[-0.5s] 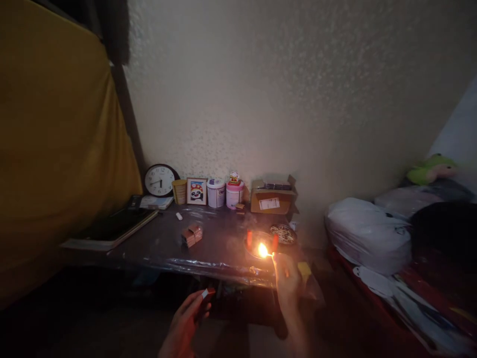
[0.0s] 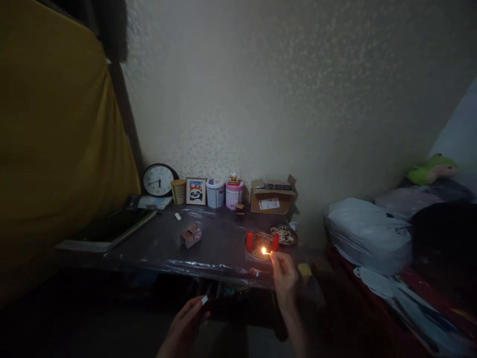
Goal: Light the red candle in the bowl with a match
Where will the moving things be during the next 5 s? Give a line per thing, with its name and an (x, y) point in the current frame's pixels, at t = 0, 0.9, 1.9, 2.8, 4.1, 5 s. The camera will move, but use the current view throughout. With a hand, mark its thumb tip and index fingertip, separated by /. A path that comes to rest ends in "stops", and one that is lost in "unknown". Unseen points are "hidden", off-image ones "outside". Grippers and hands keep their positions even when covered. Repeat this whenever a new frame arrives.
wooden match: (268, 254) (260, 241) (253, 232) (254, 231) (297, 240) (281, 235)
right hand: (275, 256)/(272, 258) (265, 244)/(264, 244) (258, 234)/(257, 235) (259, 233)/(258, 233) (302, 233)/(302, 239) (285, 235)/(285, 235)

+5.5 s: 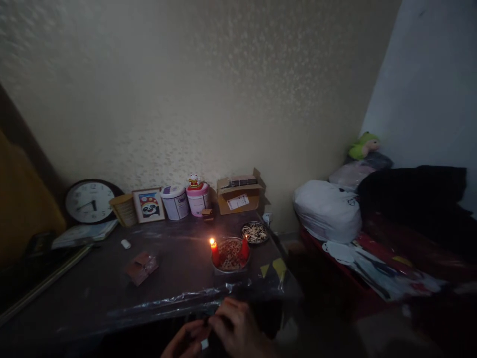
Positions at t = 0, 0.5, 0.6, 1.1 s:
small matchbox: (205, 339) (209, 328) stops
right hand: (216, 314)/(217, 326) (210, 345)/(211, 331) stops

